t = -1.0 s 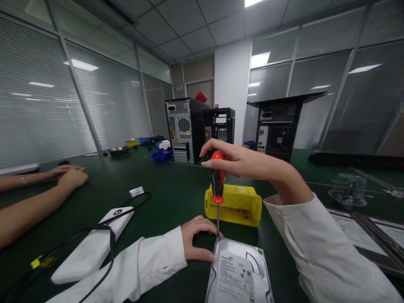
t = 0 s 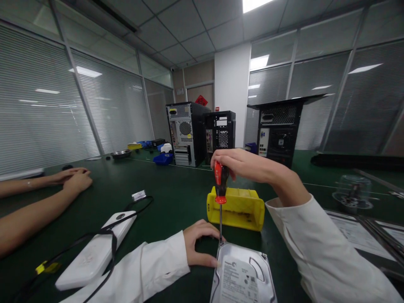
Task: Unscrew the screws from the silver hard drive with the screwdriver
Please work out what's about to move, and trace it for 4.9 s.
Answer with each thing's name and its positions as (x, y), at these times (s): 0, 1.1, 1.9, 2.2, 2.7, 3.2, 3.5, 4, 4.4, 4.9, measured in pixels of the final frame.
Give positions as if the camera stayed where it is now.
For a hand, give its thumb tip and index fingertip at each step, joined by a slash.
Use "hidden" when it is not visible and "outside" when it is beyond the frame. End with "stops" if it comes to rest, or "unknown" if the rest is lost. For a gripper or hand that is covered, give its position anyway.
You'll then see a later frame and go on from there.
right hand: (213, 157)/(215, 170) (212, 168)/(212, 171) (221, 160)/(213, 167) (212, 166)/(214, 175) (212, 164)/(216, 174) (210, 165)/(214, 172) (217, 158)/(216, 174) (206, 167)/(206, 180) (213, 163)/(200, 172) (211, 165)/(201, 170)

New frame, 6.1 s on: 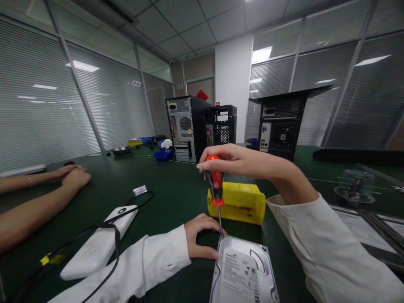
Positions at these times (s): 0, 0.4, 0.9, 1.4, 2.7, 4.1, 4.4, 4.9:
red and black screwdriver: (217, 196) (221, 194) (224, 197) (226, 195) (228, 192) (223, 196) stops
right hand: (204, 168)/(202, 174) (207, 167)/(205, 171) (219, 159)/(204, 164) (213, 165)/(217, 172) (222, 152)/(221, 163) (212, 160)/(206, 166) (212, 162)/(208, 163) (211, 161)/(203, 157)

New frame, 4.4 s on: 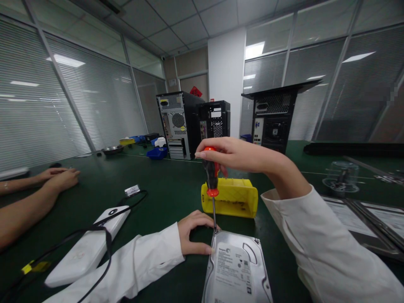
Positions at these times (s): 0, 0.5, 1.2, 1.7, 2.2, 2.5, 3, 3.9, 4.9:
right hand: (199, 157)/(197, 159) (199, 156)/(192, 153) (204, 156)/(210, 164) (197, 162)/(197, 167) (197, 163)/(200, 168) (204, 157)/(205, 165) (200, 174)/(210, 166) (204, 157)/(204, 167) (206, 167)/(199, 165)

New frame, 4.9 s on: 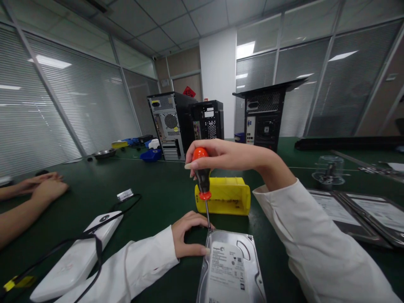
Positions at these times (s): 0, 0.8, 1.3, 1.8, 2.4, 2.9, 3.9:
red and black screwdriver: (205, 190) (248, 184) (245, 186) (241, 185) (240, 186) (239, 187) (249, 186)
left hand: (209, 256)/(214, 230) (220, 285)/(218, 231) (219, 287)/(217, 234) (214, 290)/(215, 234) (213, 286)/(212, 234) (241, 255)/(235, 224) (253, 252)/(248, 229)
right hand: (192, 167)/(187, 166) (242, 160)/(235, 159) (236, 161)/(230, 161) (232, 161)/(226, 161) (236, 166)/(229, 162) (234, 170)/(228, 168) (230, 166)/(243, 165)

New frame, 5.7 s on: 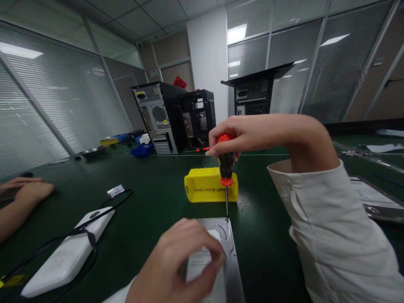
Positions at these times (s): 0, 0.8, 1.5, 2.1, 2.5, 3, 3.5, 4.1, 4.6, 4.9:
red and black screwdriver: (227, 178) (223, 180) (224, 180) (225, 180) (224, 179) (221, 182) (221, 182) (220, 183) (221, 184) (225, 182)
left hand: (203, 248)/(208, 246) (229, 256)/(225, 218) (226, 257)/(223, 219) (227, 254)/(224, 218) (226, 253)/(222, 217) (227, 257)/(223, 219) stops
right hand: (214, 157)/(217, 159) (209, 155)/(203, 156) (214, 157)/(210, 150) (212, 155)/(206, 151) (214, 154)/(211, 150) (215, 162)/(210, 158) (207, 155)/(204, 158) (218, 157)/(206, 155) (215, 160)/(204, 161) (225, 154)/(209, 145)

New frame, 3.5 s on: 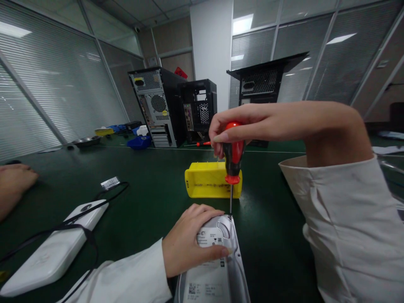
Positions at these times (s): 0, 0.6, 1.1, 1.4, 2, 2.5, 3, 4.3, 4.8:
right hand: (218, 141)/(212, 146) (232, 144)/(215, 143) (228, 148)/(212, 150) (238, 142)/(217, 133) (243, 144)/(220, 142) (223, 145)/(222, 148) (220, 129)/(209, 144) (217, 145)/(210, 150) (239, 149)/(213, 141)

